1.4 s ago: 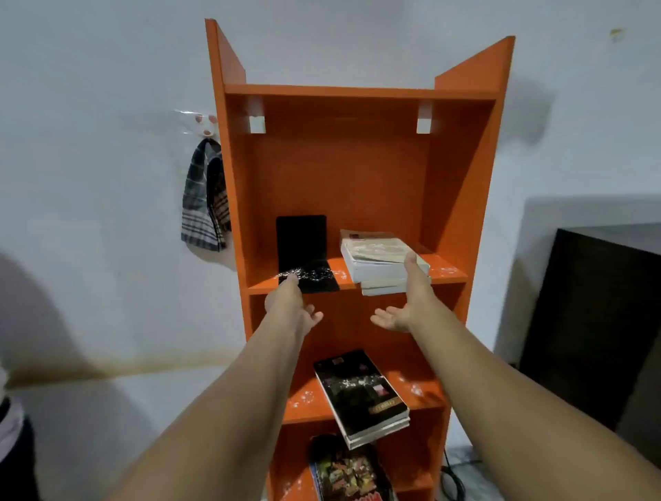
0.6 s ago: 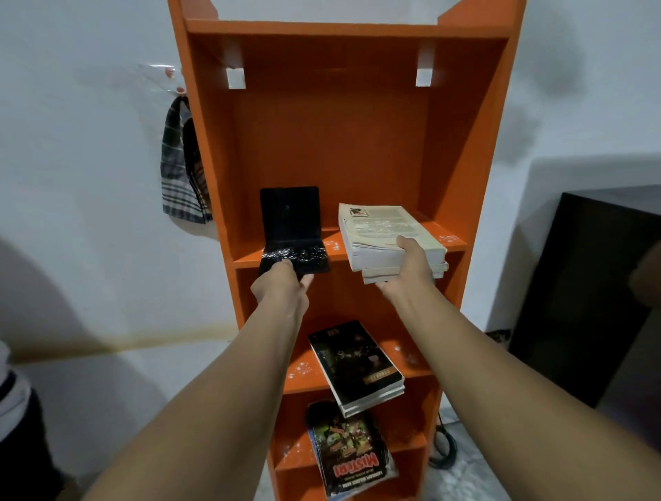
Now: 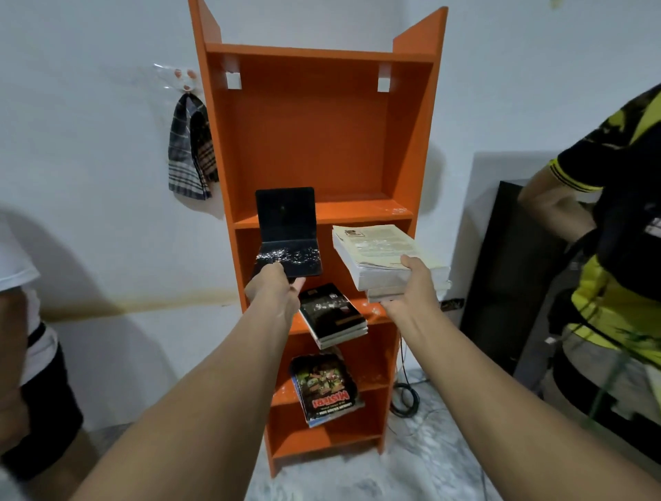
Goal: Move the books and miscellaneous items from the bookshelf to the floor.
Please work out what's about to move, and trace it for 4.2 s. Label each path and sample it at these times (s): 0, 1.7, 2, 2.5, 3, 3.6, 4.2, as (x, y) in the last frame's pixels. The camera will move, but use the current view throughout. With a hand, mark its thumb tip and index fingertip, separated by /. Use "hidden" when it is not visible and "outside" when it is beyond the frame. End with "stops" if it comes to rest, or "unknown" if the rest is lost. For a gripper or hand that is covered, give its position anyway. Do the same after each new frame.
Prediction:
black metal bookend: (287, 237) outside outside outside outside stops
stack of cream-covered books: (383, 256) outside (364, 500) outside (360, 500) stops
stack of worn Misteri magazines: (324, 387) (324, 387) (324, 387) (324, 387) (324, 387) (328, 387) (365, 352)
left hand: (288, 271)/(272, 271) outside outside outside outside (294, 416)/(301, 417) (337, 327)/(329, 332)
right hand: (391, 257)/(399, 263) outside outside outside (352, 463)/(350, 474) (332, 401)/(335, 402) (355, 368)/(357, 366)

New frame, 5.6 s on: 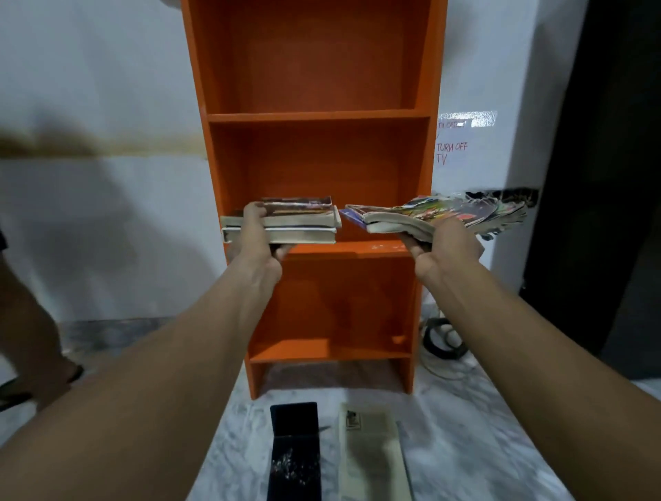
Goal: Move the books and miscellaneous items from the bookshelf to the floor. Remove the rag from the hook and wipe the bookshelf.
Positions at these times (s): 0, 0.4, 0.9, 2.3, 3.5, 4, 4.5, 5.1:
stack of dark-covered books: (286, 221) (321, 354) (359, 420) hidden hidden hidden hidden hidden
stack of worn Misteri magazines: (434, 217) (406, 287) (400, 356) (373, 454) hidden hidden hidden hidden
left hand: (272, 208)/(269, 217) (312, 347)/(312, 356) (351, 415)/(353, 428) outside outside outside outside outside
right hand: (424, 231)/(436, 221) (397, 304)/(404, 294) (395, 370)/(403, 370) (380, 483)/outside outside outside outside outside

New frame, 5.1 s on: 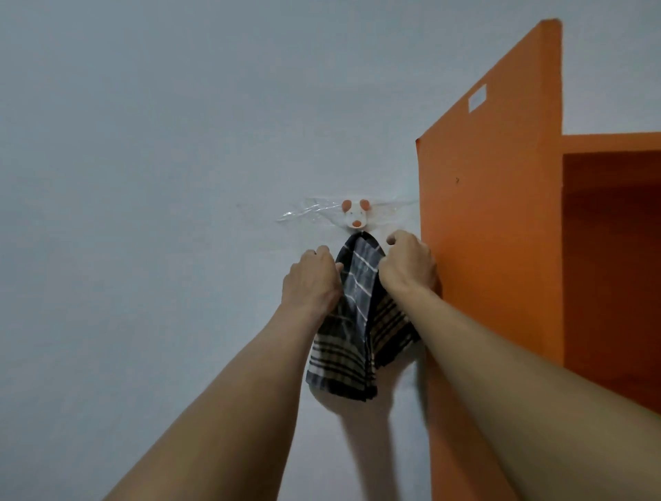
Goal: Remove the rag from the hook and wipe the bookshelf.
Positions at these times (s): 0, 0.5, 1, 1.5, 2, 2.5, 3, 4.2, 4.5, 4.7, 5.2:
gray plaid rag: (358, 310) (358, 310) (360, 295) (379, 394) outside hidden hidden outside outside outside outside
left hand: (337, 261)/(322, 257) (345, 266)/(338, 269) (330, 253)/(337, 243) (381, 257)/(362, 284) (589, 240)/(608, 298) unknown
right hand: (397, 254)/(389, 242) (375, 258)/(375, 255) (388, 247)/(381, 245) (412, 280)/(403, 286) outside unknown

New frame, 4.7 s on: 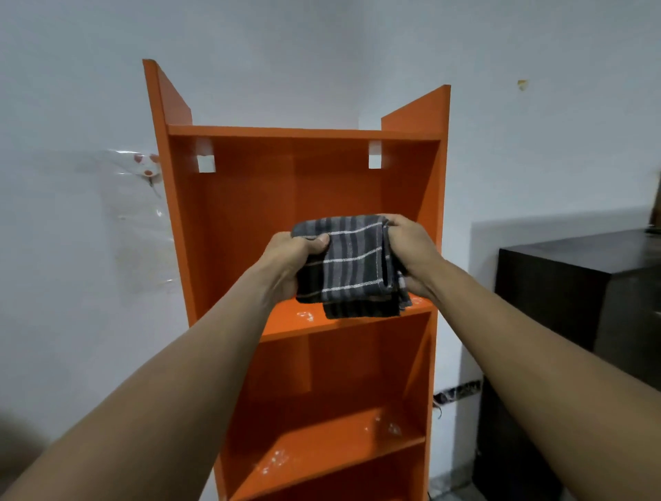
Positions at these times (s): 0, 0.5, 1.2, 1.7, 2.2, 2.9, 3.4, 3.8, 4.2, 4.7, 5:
gray plaid rag: (351, 264) (397, 239) (369, 274) (385, 294) (434, 323) (378, 292) (426, 325) (372, 292) (394, 321) (347, 289) (322, 324)
left hand: (332, 245)/(331, 247) (367, 242)/(360, 239) (351, 301)/(349, 305) (349, 300)/(341, 301) (348, 312)/(351, 318) (348, 301)/(344, 305) (351, 310)/(354, 319) (350, 304)/(352, 316) (347, 305)/(349, 313) (285, 305)/(284, 306) (271, 312)/(272, 317)
right hand: (373, 234)/(364, 228) (400, 230)/(404, 226) (379, 273)/(372, 272) (394, 290)/(380, 290) (442, 311)/(436, 318) (384, 290)/(369, 280) (431, 312)/(421, 314) (380, 290)/(370, 279) (409, 323)/(394, 317) (352, 296)/(356, 298) (339, 329)/(334, 326)

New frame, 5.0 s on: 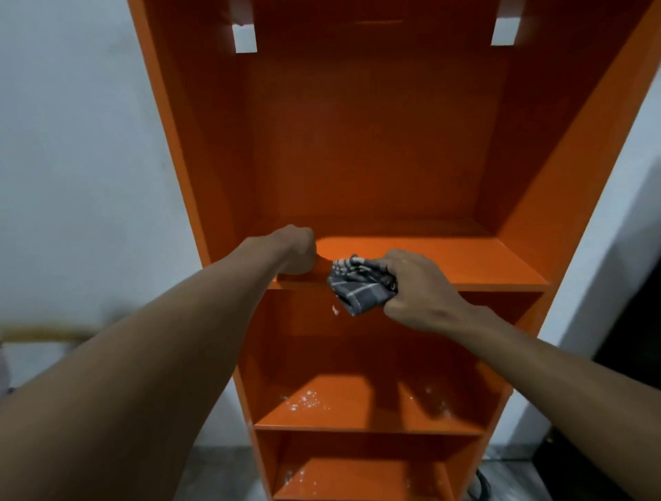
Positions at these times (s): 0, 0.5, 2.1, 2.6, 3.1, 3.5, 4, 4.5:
gray plaid rag: (362, 284) (349, 240) (266, 242) (270, 230) (235, 282) (264, 250) (287, 288) (417, 288)
right hand: (384, 297)/(380, 290) (352, 251)/(360, 253) (267, 250)/(279, 253) (281, 242)/(264, 217) (247, 284)/(246, 278) (281, 262)/(262, 219) (300, 309)/(280, 294) (429, 314)/(403, 297)

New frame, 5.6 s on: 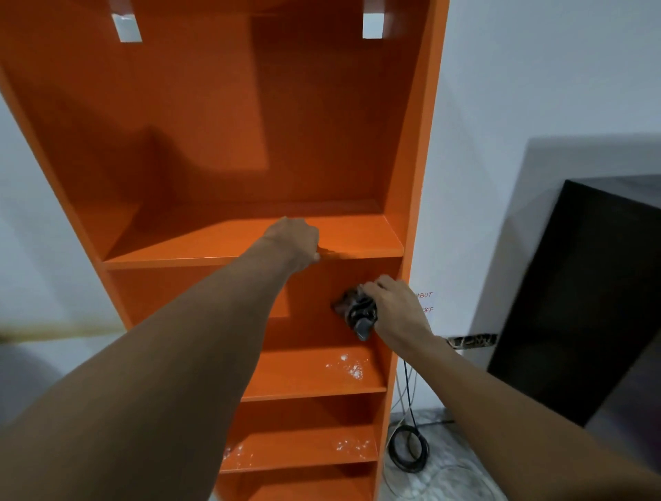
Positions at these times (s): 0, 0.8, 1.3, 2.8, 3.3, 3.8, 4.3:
gray plaid rag: (357, 311) (360, 305) (353, 327) hidden (356, 423) (329, 376) (315, 346)
left hand: (316, 252)/(301, 251) (304, 265)/(308, 244) (329, 340)/(324, 320) unknown
right hand: (370, 311)/(363, 287) (378, 312)/(372, 293) (362, 330)/(353, 313) unknown

